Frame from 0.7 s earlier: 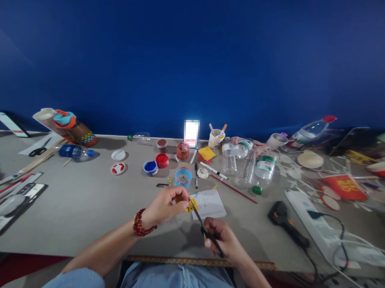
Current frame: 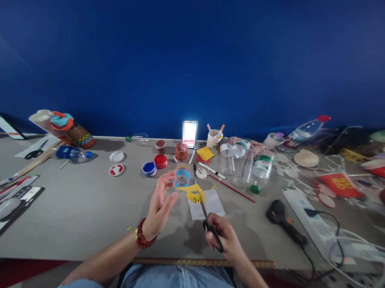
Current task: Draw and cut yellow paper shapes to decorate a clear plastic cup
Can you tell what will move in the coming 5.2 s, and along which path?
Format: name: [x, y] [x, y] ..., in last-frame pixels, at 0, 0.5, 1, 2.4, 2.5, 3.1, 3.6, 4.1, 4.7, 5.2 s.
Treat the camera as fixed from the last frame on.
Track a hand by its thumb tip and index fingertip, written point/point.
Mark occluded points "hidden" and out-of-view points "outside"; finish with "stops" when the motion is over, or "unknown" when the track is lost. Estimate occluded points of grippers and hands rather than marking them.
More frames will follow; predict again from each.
black-handled scissors: [208, 221] [204, 224] [204, 226] stops
small yellow cutout with black markings: [196, 198] [194, 201] [195, 204] [192, 206] [191, 206] [191, 206] [190, 206] [191, 207] stops
left hand: [176, 191]/[177, 181] [194, 205]/[192, 207] [194, 205]/[194, 209] [191, 204]/[189, 207] [191, 204]/[189, 207] [189, 203]/[186, 207] [188, 203]/[186, 207] [188, 203]/[186, 206] [189, 206]/[187, 210] [189, 207]/[188, 210]
right hand: [207, 234]/[212, 232] [205, 241]/[210, 236] [208, 243]/[209, 237] [207, 244]/[210, 237] stops

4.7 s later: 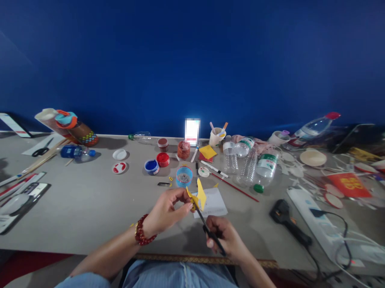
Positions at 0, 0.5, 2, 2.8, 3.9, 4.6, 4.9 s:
black-handled scissors: [206, 226] [206, 226] [205, 227] [204, 228] [196, 231] stops
yellow paper sheet: [199, 196] [198, 197] [197, 200] [195, 202] [187, 205] [192, 203] [191, 203]
small yellow cutout with black markings: [193, 207] [193, 208] [193, 208] [190, 209] [180, 214] stops
left hand: [191, 204]/[189, 208] [191, 205]/[190, 208] [192, 203]/[190, 208] [192, 203]/[189, 208] [184, 208]/[180, 212] stops
right hand: [207, 243]/[213, 236] [207, 243]/[213, 236] [206, 242]/[211, 236] [206, 242]/[210, 238] [196, 242]/[201, 240] stops

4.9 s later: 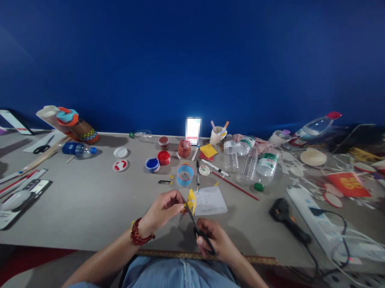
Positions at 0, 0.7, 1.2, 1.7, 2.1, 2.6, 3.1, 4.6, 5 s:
black-handled scissors: [197, 228] [198, 228] [198, 227] [197, 227] [196, 226] [203, 226] [200, 225] [201, 237] [201, 237]
yellow paper sheet: [192, 201] [192, 200] [193, 199] [191, 198] [187, 210] stops
small yellow cutout with black markings: [183, 210] [185, 209] [185, 209] [183, 208] [173, 206] [176, 200] [179, 202] [186, 212] [189, 211]
left hand: [187, 205]/[183, 208] [188, 204]/[183, 207] [188, 204]/[182, 206] [186, 203]/[181, 204] [177, 200]/[173, 203] [176, 198]/[177, 198] [176, 199]/[179, 194] [183, 208]/[188, 209] [184, 210]/[188, 210]
right hand: [198, 239]/[201, 237] [199, 238]/[201, 236] [199, 237]/[202, 236] [196, 237]/[203, 235] [192, 234]/[204, 233] [215, 236]/[212, 227] [214, 234]/[211, 226] [192, 214]/[193, 217] [195, 214]/[195, 218]

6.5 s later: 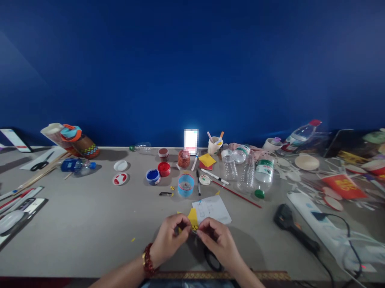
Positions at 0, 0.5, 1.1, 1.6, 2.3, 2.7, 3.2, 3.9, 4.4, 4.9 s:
small yellow cutout with black markings: [194, 226] [195, 229] [193, 224] [192, 221] [191, 217] [193, 213] [195, 205] [209, 193] [208, 192] [199, 199]
left hand: [188, 227]/[189, 232] [189, 229]/[190, 235] [191, 223]/[189, 230] [190, 221]/[188, 228] [190, 220]/[188, 225] [189, 216]/[187, 219] [183, 215]/[182, 211] [182, 199]/[175, 178] [183, 197]/[177, 176] [188, 204]/[179, 178]
right hand: [197, 228]/[200, 234] [199, 229]/[200, 234] [196, 220]/[200, 226] [194, 219]/[198, 225] [195, 216]/[196, 220] [200, 212]/[201, 215] [200, 203]/[202, 206] [211, 191]/[213, 196] [211, 192]/[212, 196] [203, 197]/[205, 202]

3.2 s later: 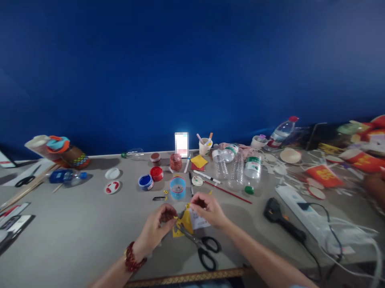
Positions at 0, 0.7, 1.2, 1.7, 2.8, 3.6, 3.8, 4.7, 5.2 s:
small yellow cutout with black markings: [187, 206] [200, 193] [199, 193] [190, 200] [177, 194] [176, 194] [176, 194] [186, 198] [188, 206]
left hand: [175, 217]/[175, 214] [176, 202]/[168, 181] [177, 199]/[169, 180] [181, 206]/[171, 182] [179, 205]/[169, 182] [177, 204]/[168, 181] [176, 204]/[169, 182] [178, 204]/[168, 182] [177, 207]/[169, 183]
right hand: [192, 204]/[194, 206] [202, 191]/[205, 196] [202, 192]/[204, 196] [193, 198]/[195, 202] [183, 194]/[183, 197] [180, 192]/[181, 196] [181, 192]/[181, 195] [191, 198]/[192, 204] [194, 209]/[188, 212]

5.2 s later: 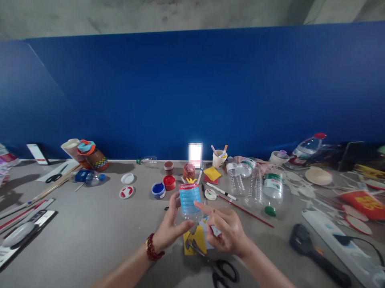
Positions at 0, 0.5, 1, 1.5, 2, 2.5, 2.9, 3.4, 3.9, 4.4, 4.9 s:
small yellow cutout with black markings: [205, 221] [205, 226] [206, 228] [213, 223] [214, 220] [219, 215] [220, 213] [220, 211] stops
left hand: [192, 220]/[184, 193] [186, 223]/[184, 193] [186, 226]/[183, 192] unknown
right hand: [211, 226]/[204, 227] [213, 230]/[215, 237] [213, 232]/[214, 238] [216, 226]/[220, 232] [219, 223]/[223, 229] [223, 216]/[227, 222] [225, 214]/[228, 220] stops

